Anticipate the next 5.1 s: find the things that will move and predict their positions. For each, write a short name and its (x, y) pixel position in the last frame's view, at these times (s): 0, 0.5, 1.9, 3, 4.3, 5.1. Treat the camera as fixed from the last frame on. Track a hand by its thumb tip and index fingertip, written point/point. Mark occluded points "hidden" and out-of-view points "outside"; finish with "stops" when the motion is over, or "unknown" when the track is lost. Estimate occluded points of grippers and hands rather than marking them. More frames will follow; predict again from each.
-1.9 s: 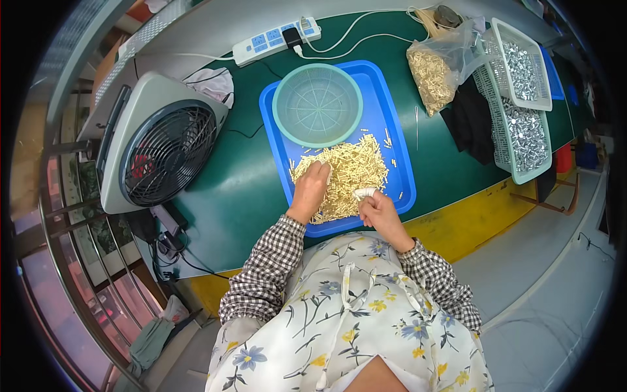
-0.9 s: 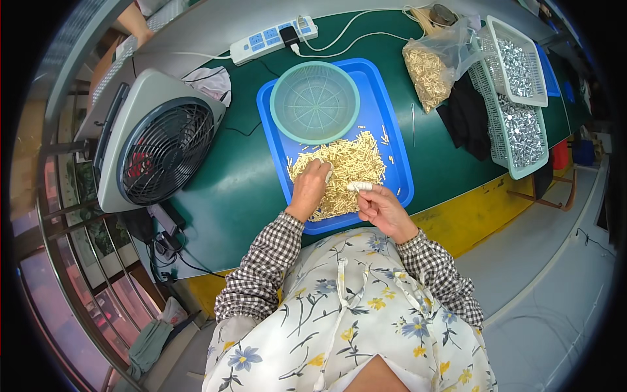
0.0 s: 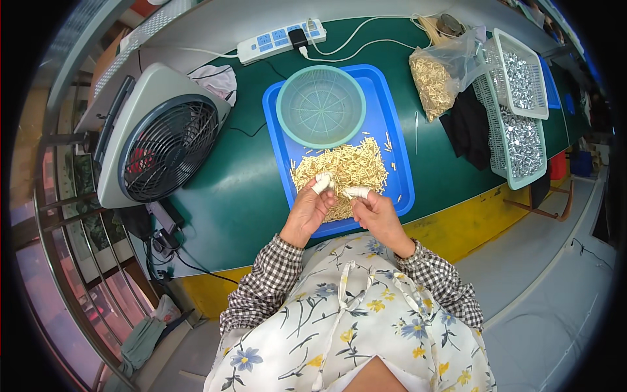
thin metal needle tool: (342, 193) (343, 194) hidden (362, 177) (343, 190) (342, 195)
small brass tube piece: (334, 186) (340, 191) (343, 191) (310, 112) stops
left hand: (323, 181)/(330, 177) (328, 185)/(337, 183) (335, 190)/(342, 186) (328, 157)/(329, 158) (326, 182)/(333, 182) (328, 185)/(333, 185)
right hand: (353, 205)/(346, 198) (354, 206)/(349, 194) (352, 204)/(350, 176) (370, 178)/(365, 178) (349, 196)/(346, 198) (352, 200)/(354, 204)

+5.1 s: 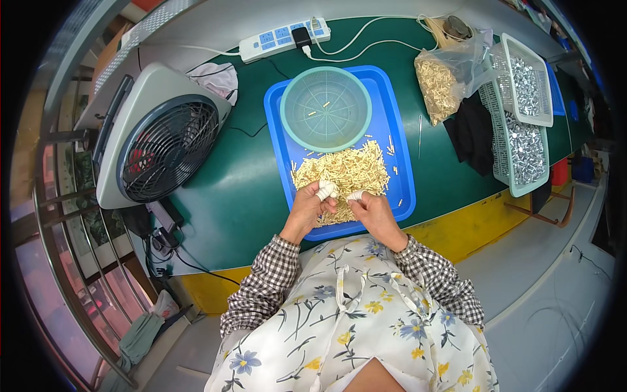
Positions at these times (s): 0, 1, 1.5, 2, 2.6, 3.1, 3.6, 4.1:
thin metal needle tool: (343, 199) hidden hidden (345, 191) (345, 194) (344, 187) (342, 169) (340, 150)
small brass tube piece: hidden hidden hidden (340, 186) (342, 191) (343, 185) (342, 172) (340, 149)
left hand: (328, 188)/(334, 188) (337, 183)/(335, 174) (339, 175)/(338, 171) (332, 179)/(339, 179) (336, 182)/(342, 183) (335, 178)/(341, 177) (336, 171)/(343, 169) (337, 144)/(344, 146)
right hand: (352, 204)/(354, 207) (359, 186)/(356, 189) (360, 193)/(358, 195) (351, 197)/(349, 199) (352, 201)/(355, 205) (349, 194)/(347, 192) (346, 179)/(346, 169) (346, 158)/(344, 148)

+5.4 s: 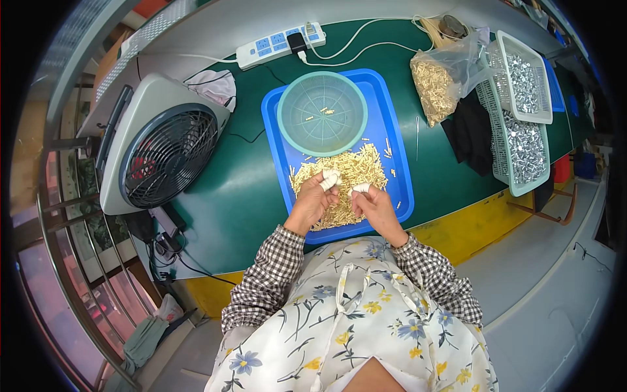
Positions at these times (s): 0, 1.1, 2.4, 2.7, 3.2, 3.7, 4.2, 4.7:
thin metal needle tool: hidden (345, 193) (349, 190) (342, 192) (342, 193) (342, 193) (339, 174) (336, 154)
left hand: (334, 180)/(337, 178) (336, 185)/(341, 184) (334, 180)/(336, 176) (329, 184)/(335, 182) (330, 186)/(336, 185) (334, 188)/(340, 186) (334, 182)/(340, 179) (337, 164)/(344, 166)
right hand: (355, 196)/(351, 197) (350, 198)/(351, 197) (356, 199)/(352, 197) (349, 201)/(345, 197) (350, 202)/(347, 198) (352, 203)/(348, 189) (348, 197)/(343, 177) (341, 169)/(337, 152)

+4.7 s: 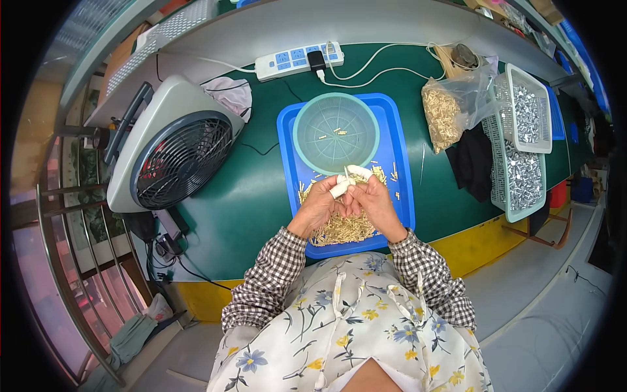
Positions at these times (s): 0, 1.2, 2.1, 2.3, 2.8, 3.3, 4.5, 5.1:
left hand: (347, 184)/(354, 187) (347, 240)/(352, 240) (240, 228)/(248, 232) (243, 228)/(251, 232) (241, 232)/(248, 236) (249, 228)/(256, 231) (261, 246)/(271, 243) (365, 271)/(365, 268)
right hand: (351, 189)/(348, 173) (351, 253)/(345, 258) (353, 286)/(356, 281) (350, 274)/(353, 269) (338, 244)/(340, 238) (335, 240)/(336, 236) (373, 260)/(373, 255) (366, 273)/(362, 264)

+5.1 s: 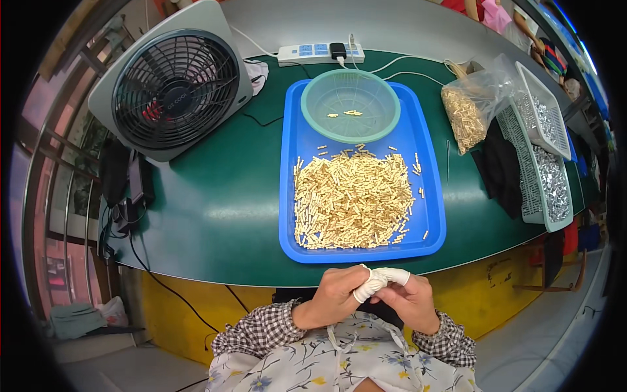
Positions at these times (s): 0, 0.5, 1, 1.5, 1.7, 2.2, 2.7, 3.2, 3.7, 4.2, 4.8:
thin metal needle tool: hidden (412, 205) (357, 156) (349, 166) (348, 176) (344, 178) (345, 176) (347, 183) (357, 167) (362, 166) (347, 180)
small brass tube piece: hidden hidden hidden (341, 164) (341, 170) (339, 172) (340, 172) (346, 182) hidden hidden hidden
left hand: (378, 285)/(378, 282) (322, 183)/(329, 172) (330, 189)/(334, 181) (335, 162)/(341, 165) (330, 164)/(339, 164) (325, 164)/(337, 166) (332, 165)/(339, 166) (341, 172)/(348, 171) (342, 180)/(343, 175) (335, 200)/(334, 195) (323, 164)/(331, 161)
right hand: (378, 292)/(373, 276) (411, 223)/(404, 215) (364, 165)/(359, 164) (360, 179)/(356, 174) (359, 186)/(355, 176) (357, 190)/(352, 177) (356, 189)/(357, 185) (356, 186)/(358, 178) (364, 178)/(356, 168) (368, 174)/(361, 169) (357, 189)/(353, 181)

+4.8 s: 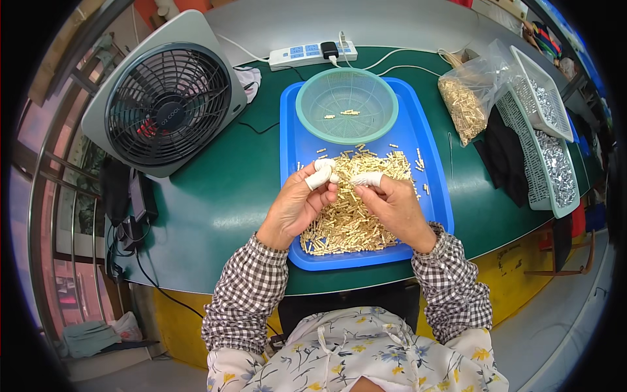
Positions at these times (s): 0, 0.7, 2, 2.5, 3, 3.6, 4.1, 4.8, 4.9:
thin metal needle tool: (349, 183) hidden (345, 190) (371, 155) (365, 98) (376, 107) (359, 133) (344, 182) (343, 184)
small brass tube piece: (335, 174) (332, 173) (341, 184) (367, 148) (345, 109) stops
left hand: (323, 169)/(331, 166) (327, 172)/(331, 168) (335, 178)/(338, 175) (341, 189)/(341, 183) (343, 197)/(343, 190) (343, 205)/(343, 194) (344, 198)/(341, 192) (325, 167)/(333, 165) (323, 167)/(331, 165)
right hand: (359, 192)/(356, 184) (356, 192)/(357, 186) (356, 196)/(347, 192) (383, 164)/(373, 163) (381, 92)/(375, 87) (391, 112)/(381, 112) (370, 145)/(364, 147) (356, 192)/(351, 184) (356, 192)/(351, 187)

